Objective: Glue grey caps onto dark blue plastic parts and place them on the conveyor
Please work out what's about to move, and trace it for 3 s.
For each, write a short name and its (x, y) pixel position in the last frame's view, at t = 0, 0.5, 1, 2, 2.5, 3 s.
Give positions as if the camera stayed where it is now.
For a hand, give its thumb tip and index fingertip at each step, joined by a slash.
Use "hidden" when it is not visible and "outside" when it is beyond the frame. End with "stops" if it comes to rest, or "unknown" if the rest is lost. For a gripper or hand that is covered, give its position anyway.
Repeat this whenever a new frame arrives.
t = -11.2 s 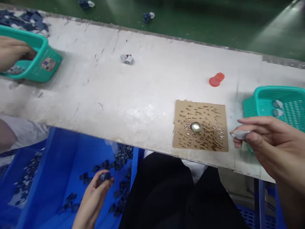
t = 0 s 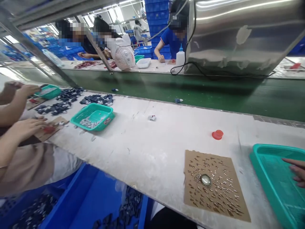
dark blue plastic part: hidden hidden (135, 219) (190, 199) (195, 203) (193, 204)
grey cap: hidden (261, 187) (235, 188) hidden hidden (212, 207)

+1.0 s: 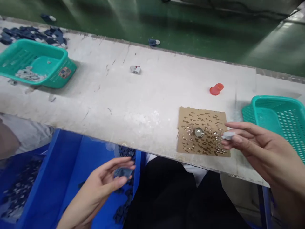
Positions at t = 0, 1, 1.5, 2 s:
dark blue plastic part: (123, 173) (183, 149) (188, 152) (186, 153)
grey cap: (229, 135) hidden hidden (202, 153)
left hand: (132, 175)/(130, 162) (194, 162)/(187, 138) (205, 167)/(190, 147) (202, 157)/(192, 151)

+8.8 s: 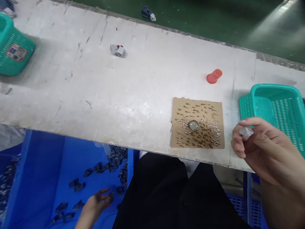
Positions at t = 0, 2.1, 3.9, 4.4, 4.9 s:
dark blue plastic part: (108, 196) (203, 152) (159, 14) stops
grey cap: (246, 132) hidden (166, 14) stops
grey cap: hidden hidden (301, 127) (289, 122) hidden
left hand: (119, 191)/(116, 190) (201, 177)/(188, 150) unknown

